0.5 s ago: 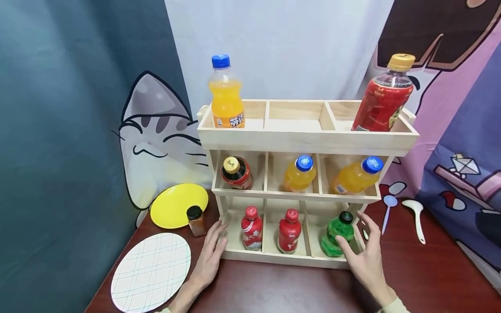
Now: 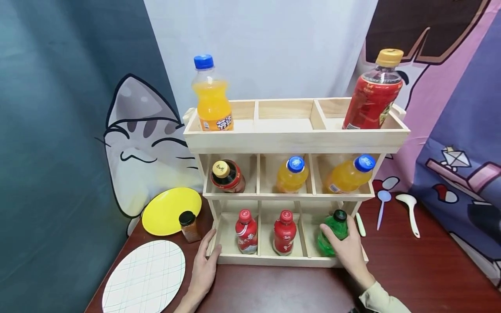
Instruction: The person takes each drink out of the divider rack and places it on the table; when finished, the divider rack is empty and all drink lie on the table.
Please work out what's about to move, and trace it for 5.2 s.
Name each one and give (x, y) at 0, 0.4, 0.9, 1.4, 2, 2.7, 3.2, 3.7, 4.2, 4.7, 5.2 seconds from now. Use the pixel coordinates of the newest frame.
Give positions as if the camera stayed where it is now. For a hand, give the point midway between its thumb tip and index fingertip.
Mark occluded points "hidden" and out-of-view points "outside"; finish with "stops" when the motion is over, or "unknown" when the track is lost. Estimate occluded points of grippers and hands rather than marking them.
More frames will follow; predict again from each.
green bottle with black cap: (333, 233) (333, 234) (332, 234) (333, 232) (337, 234) (377, 228) (387, 229) (379, 233) (380, 233) (394, 237) (431, 240)
right hand: (330, 221) (329, 222) (329, 223) (332, 224) (339, 222) (386, 209) (396, 211) (385, 215) (377, 231) (390, 234) (430, 238)

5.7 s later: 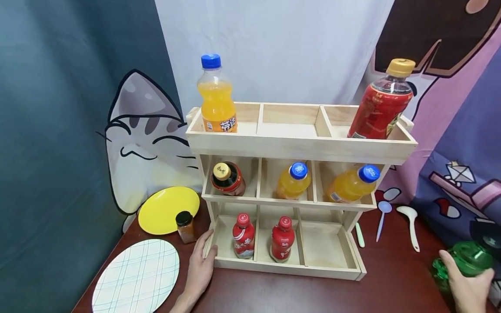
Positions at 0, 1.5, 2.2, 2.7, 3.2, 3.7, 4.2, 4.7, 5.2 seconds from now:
green bottle with black cap: (466, 262) (434, 255) stops
small red bottle: (283, 240) (283, 240) (283, 240) (283, 240) (282, 238) (282, 239) (283, 239) (293, 233) (316, 232)
right hand: (466, 261) (489, 278) (368, 242) (292, 227) (275, 233) (273, 234) (275, 236) (285, 230) (308, 227)

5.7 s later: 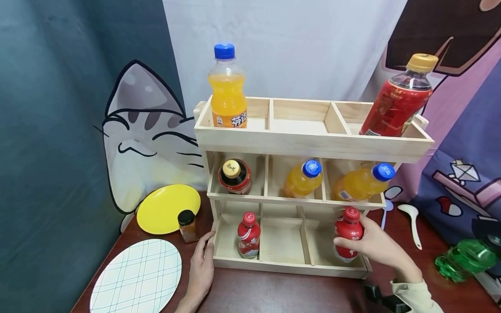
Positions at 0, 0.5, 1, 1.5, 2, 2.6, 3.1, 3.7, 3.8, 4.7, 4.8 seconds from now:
small red bottle: (348, 235) (386, 236) (395, 239) (398, 242) (409, 243) (424, 243) (437, 248) (449, 252) stops
right hand: (340, 230) (376, 228) (386, 230) (390, 232) (406, 230) (425, 228) (439, 229) (448, 221) (445, 216) (362, 224) (350, 228)

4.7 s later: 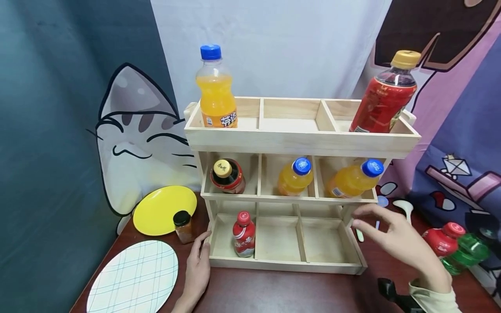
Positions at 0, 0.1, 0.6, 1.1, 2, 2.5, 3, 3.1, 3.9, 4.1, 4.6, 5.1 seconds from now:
small red bottle with white markings: (243, 235) (243, 235) (243, 235) (244, 233) (243, 234) (243, 236) (228, 261) (224, 269) (222, 283) (222, 282) (240, 279) (296, 282)
right hand: (354, 221) (342, 225) (283, 230) (239, 228) (235, 234) (234, 236) (217, 266) (214, 275) (211, 289) (212, 288) (231, 283) (290, 285)

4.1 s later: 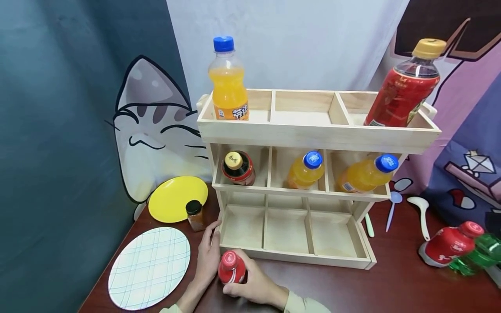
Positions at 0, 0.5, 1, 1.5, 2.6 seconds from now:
small red bottle with white markings: (232, 270) (248, 268) (304, 274) (350, 278) (408, 259)
right hand: (222, 275) (240, 271) (297, 277) (346, 279) (403, 256)

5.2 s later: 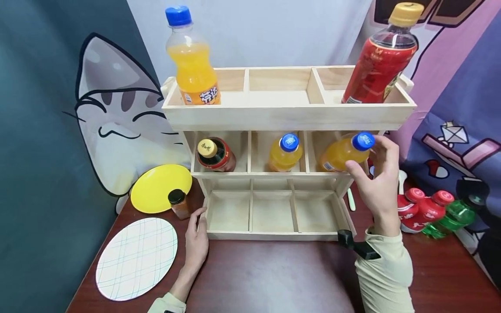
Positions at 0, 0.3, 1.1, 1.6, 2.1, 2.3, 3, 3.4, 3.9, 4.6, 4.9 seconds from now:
orange soda bottle with blue cap: (346, 153) (346, 152) (347, 152) (354, 153) (353, 166) (343, 169) (285, 191) (256, 208) (226, 241) (212, 260) (210, 263)
right hand: (361, 147) (343, 142) (340, 141) (346, 142) (342, 151) (333, 155) (274, 184) (242, 208) (212, 251) (200, 270) (196, 273)

